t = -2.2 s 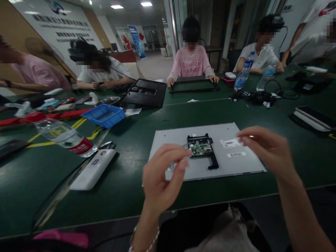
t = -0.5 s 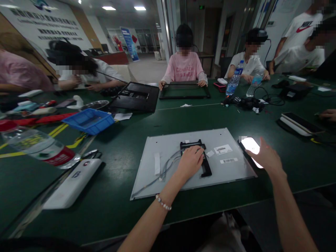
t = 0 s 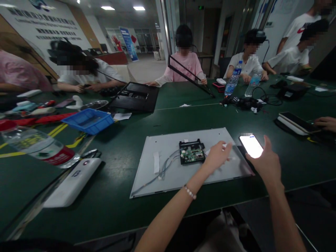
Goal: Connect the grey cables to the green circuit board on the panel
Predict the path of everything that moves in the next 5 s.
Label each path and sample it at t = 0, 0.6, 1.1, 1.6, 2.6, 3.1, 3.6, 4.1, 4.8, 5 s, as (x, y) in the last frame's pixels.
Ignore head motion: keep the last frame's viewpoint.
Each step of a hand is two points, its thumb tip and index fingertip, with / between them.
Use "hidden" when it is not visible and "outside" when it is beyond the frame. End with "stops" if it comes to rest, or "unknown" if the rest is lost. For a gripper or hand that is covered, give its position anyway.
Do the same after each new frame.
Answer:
smartphone with lit screen: (252, 146) (264, 149) (261, 152) (266, 151) (262, 152) (260, 152) (252, 145) (246, 146) (250, 152) (250, 152)
left hand: (229, 144)/(228, 145) (260, 145)/(257, 152) (255, 142)/(251, 147) (252, 142)/(256, 149) (255, 147)/(256, 149) (255, 148)/(256, 149) (239, 149)/(239, 145) (203, 180)/(205, 170) (158, 160)/(160, 151) (156, 155)/(157, 146)
right hand: (248, 153)/(267, 138) (257, 158)/(283, 143) (256, 162)/(278, 146) (258, 159)/(287, 145) (255, 163)/(281, 146) (252, 163)/(278, 146) (249, 155)/(266, 135) (245, 154)/(257, 135) (225, 151)/(223, 139) (212, 154)/(208, 147)

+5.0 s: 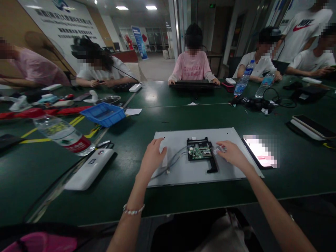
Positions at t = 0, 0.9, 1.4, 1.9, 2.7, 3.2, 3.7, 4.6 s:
long white tape strip: (165, 160) (165, 156) (163, 154) (163, 154) (163, 154) (166, 158) (164, 148) (175, 159)
small white tape piece: (216, 150) (223, 149) (214, 153) stops
left hand: (166, 148)/(166, 140) (161, 148)/(165, 148) (182, 150)/(187, 144) (212, 158)/(215, 156) (206, 155)/(209, 149) (164, 149)/(162, 141) (155, 145)/(158, 143) (171, 151)/(172, 146)
right hand: (220, 151)/(216, 144) (227, 147)/(225, 147) (219, 152)/(216, 152) (217, 153)/(215, 152) (217, 152)/(215, 152) (218, 150)/(216, 151) stops

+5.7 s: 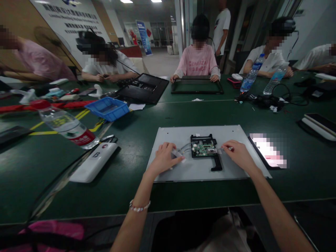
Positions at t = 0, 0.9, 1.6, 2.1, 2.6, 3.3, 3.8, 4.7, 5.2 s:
long white tape strip: (178, 155) (179, 156) (177, 153) (169, 151) (166, 154) (168, 147) (167, 148) (167, 154) (166, 151)
small white tape piece: (220, 150) (219, 150) (228, 147) hidden hidden (228, 148) stops
small white tape piece: (198, 135) (198, 135) (198, 135) (198, 135) (202, 135) (219, 133) stops
left hand: (182, 156)/(177, 150) (174, 145)/(175, 143) (170, 148)/(172, 143) (160, 144)/(163, 145) (160, 144)/(163, 141) (170, 148)/(166, 140) (170, 148)/(166, 142) (167, 144)/(170, 139) (182, 133)/(184, 127)
right hand: (225, 147)/(222, 149) (221, 153)/(218, 149) (233, 144)/(231, 141) (201, 138)/(198, 135) (205, 133)/(202, 134) (222, 135)/(218, 133) stops

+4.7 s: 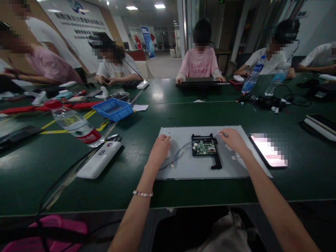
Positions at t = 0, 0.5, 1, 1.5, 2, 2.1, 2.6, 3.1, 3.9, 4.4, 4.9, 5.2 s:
small white tape piece: (220, 134) (220, 133) (219, 134) (220, 134) (219, 134) (219, 134) (220, 134) (220, 134) (220, 132) (214, 130) (208, 135) (207, 134)
left hand: (169, 143)/(172, 139) (183, 132)/(185, 126) (200, 148)/(197, 131) (202, 155)/(199, 134) unknown
right hand: (222, 135)/(219, 133) (222, 135)/(218, 133) (221, 136)/(216, 133) (221, 135)/(218, 134) (221, 135)/(218, 134) (221, 136)/(218, 134) (220, 136)/(218, 135) (220, 136)/(218, 136) (222, 134)/(219, 134) (216, 132)/(212, 131) (209, 136)/(206, 137) (209, 135)/(206, 136)

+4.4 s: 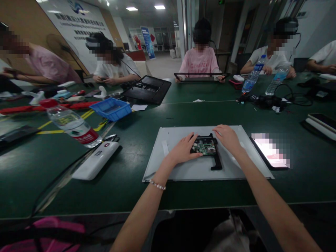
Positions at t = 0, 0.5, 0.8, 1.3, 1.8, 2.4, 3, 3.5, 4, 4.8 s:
small white tape piece: (229, 147) (229, 147) (229, 147) (229, 147) (229, 147) (229, 147) (229, 146) (227, 146) (219, 148) (217, 147)
small white tape piece: (214, 130) (207, 135) stops
right hand: (216, 132)/(212, 131) (209, 136)/(206, 137) (209, 135)/(206, 136) (208, 135)/(205, 135) (208, 136)/(206, 136) (228, 134)/(225, 132) (231, 145)/(229, 145) (228, 144)/(226, 144) (222, 148)/(217, 145) (220, 149)/(217, 146)

